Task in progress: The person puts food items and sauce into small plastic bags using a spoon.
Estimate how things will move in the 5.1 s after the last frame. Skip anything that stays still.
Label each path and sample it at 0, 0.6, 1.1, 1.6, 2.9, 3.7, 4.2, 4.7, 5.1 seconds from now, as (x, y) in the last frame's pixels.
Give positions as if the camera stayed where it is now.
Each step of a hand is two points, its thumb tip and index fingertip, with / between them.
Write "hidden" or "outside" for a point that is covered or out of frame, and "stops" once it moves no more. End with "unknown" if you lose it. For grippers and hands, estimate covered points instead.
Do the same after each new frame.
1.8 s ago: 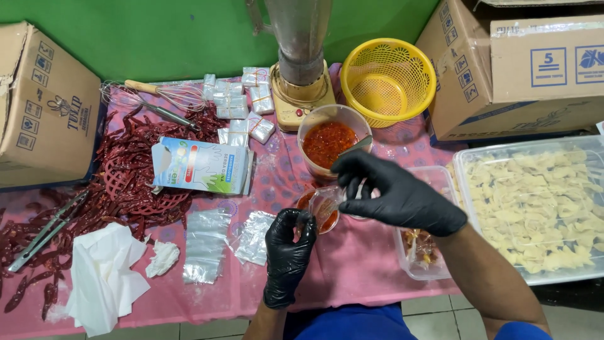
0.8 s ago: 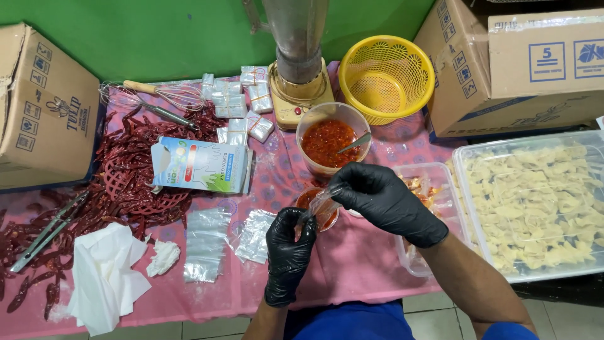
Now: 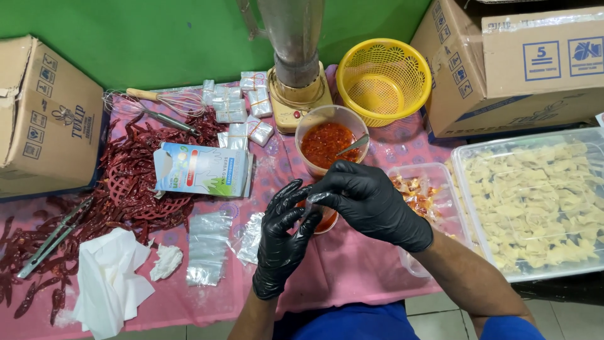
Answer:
small plastic bag of chili sauce: (305, 213) (310, 213) (308, 212) (312, 203) (323, 204) (325, 221) (327, 224) (328, 227) (333, 217)
left hand: (320, 211)/(316, 206) (313, 211)/(323, 192) (325, 209)/(321, 200) (326, 205)/(314, 187) (325, 218)/(320, 210) (318, 226)/(323, 228) (316, 232)/(324, 241) (321, 235)/(324, 243) (322, 231)/(327, 234)
right hand: (310, 193)/(311, 196) (304, 201)/(302, 204) (314, 194)/(314, 197) (311, 193)/(313, 193) (325, 182)/(326, 181) (334, 215)/(324, 209) (337, 214)/(312, 218) (350, 213)/(327, 215) (349, 204)/(337, 203)

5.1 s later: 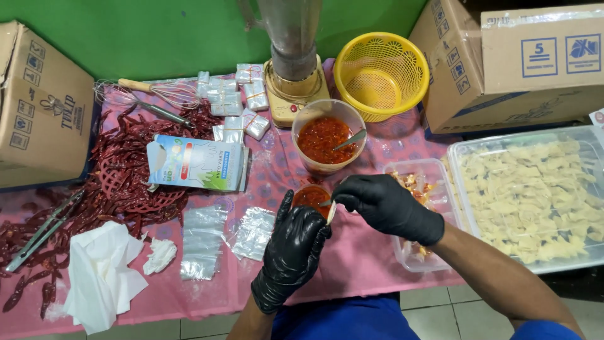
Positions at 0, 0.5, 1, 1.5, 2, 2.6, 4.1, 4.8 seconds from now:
small plastic bag of chili sauce: (331, 212) (322, 212) (322, 214) (317, 213) (327, 209) (325, 203) (316, 210) (317, 218)
left hand: (320, 226)/(324, 229) (312, 222)/(318, 230) (312, 221)/(316, 222) (307, 217)/(312, 218) (317, 224)/(322, 228) (320, 219)/(320, 215) (320, 217)/(314, 215) (320, 220)/(317, 222)
right hand: (347, 199)/(335, 198) (341, 195)/(327, 199) (337, 208)/(328, 204) (332, 216)/(332, 209) (340, 199)/(339, 192) (339, 188)/(339, 185) (325, 209)/(324, 212) (324, 217)/(320, 213)

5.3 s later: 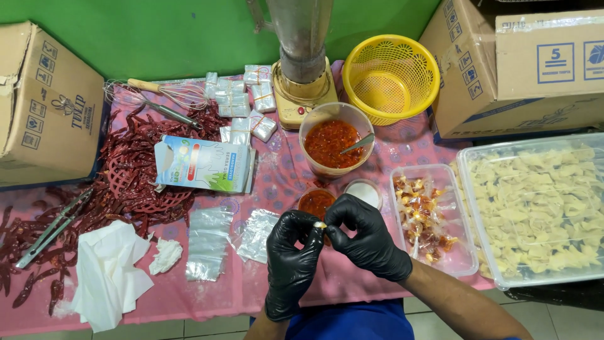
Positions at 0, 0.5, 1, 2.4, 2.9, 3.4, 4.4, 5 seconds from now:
small plastic bag of chili sauce: (321, 226) (319, 226) (322, 231) (401, 204) hidden hidden hidden hidden
small clear plastic bag: hidden hidden hidden hidden (262, 225) (263, 233) (312, 225) (312, 238)
left hand: (320, 225)/(319, 228) (317, 226)/(313, 223) (319, 226)/(317, 220) (267, 226)/(263, 210) (268, 227)/(246, 219) (259, 216)/(243, 197) (302, 223)/(299, 218) (256, 199)/(262, 193)
right hand: (330, 224)/(330, 226) (324, 223)/(319, 207) (327, 222)/(324, 218) (423, 204)/(422, 202) (464, 189)/(470, 173) (372, 229)/(373, 206) (334, 209)/(332, 204) (363, 239)/(361, 236)

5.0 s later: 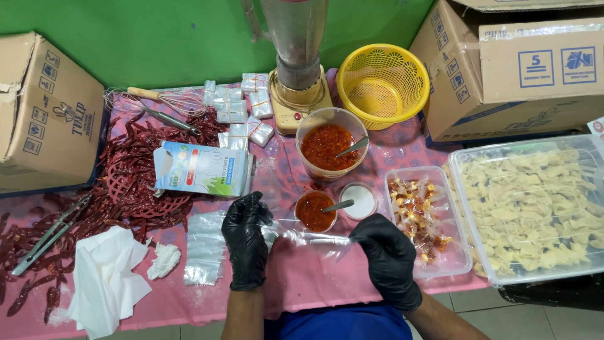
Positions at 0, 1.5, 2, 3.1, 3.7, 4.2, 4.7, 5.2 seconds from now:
small clear plastic bag: (310, 238) (321, 221) (318, 222) (321, 223) (319, 225) (317, 217) (314, 216) (313, 203)
left hand: (255, 201)/(260, 195) (318, 221)/(319, 219) (320, 231)/(314, 212) (314, 222)/(310, 207) (316, 229)/(311, 212) (305, 220)/(303, 212) (298, 215)/(300, 200) (305, 216)/(303, 212)
right hand: (359, 237)/(357, 235) (329, 217)/(324, 212) (329, 213)/(325, 211) (333, 220)/(326, 207) (324, 219)/(320, 213) (336, 205)/(319, 198) (327, 210)/(328, 208) (323, 221)/(326, 221)

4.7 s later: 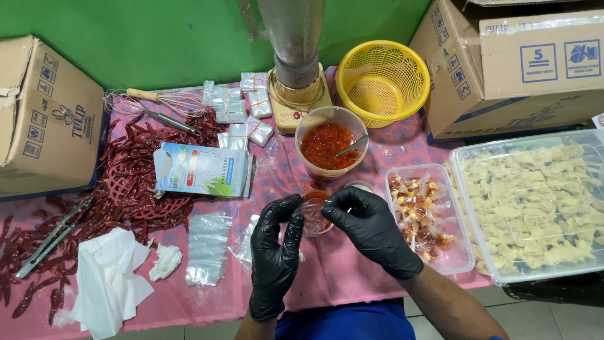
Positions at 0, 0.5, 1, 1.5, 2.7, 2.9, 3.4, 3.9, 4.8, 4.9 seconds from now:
small clear plastic bag: (313, 215) (311, 203) (307, 201) (317, 204) (312, 217) (311, 215) (318, 212) (311, 211) (319, 218) (320, 217)
left hand: (297, 215)/(298, 200) (304, 216)/(302, 212) (314, 222)/(310, 217) (309, 216)/(307, 211) (300, 221)/(292, 208) (314, 226)/(311, 222) (310, 220)/(309, 216) (309, 218)/(305, 220) (329, 235)/(312, 200) (336, 241)/(307, 190)
right hand: (326, 210)/(327, 207) (322, 221)/(325, 220) (321, 217)/(328, 197) (329, 216)/(329, 212) (319, 228)/(317, 217) (321, 219)/(325, 196) (323, 222)/(330, 192) (326, 222)/(315, 210) (337, 222)/(327, 219) (336, 224)/(327, 218)

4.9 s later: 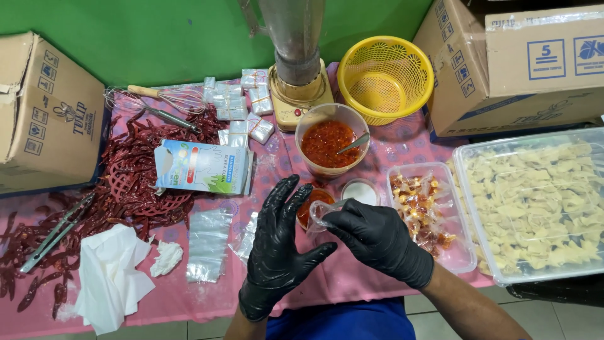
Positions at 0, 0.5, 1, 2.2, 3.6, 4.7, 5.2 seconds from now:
small clear plastic bag: (320, 215) (310, 220) (303, 230) (285, 221) (278, 219) (296, 216) (291, 215)
metal spoon: (340, 203) (340, 203) (340, 203) (337, 206) (353, 203) (348, 200) (318, 228)
left hand: (336, 240)/(306, 189) (316, 221)/(312, 207) (314, 225)/(312, 215) (309, 215)/(291, 209) (297, 208)/(284, 204) (309, 208)/(296, 202) (306, 209)/(292, 206)
right hand: (336, 223)/(327, 217) (314, 239)/(315, 215) (326, 248)/(319, 226) (365, 210)/(354, 206) (387, 193)/(378, 193) (385, 185)/(376, 186) (351, 243)/(339, 236)

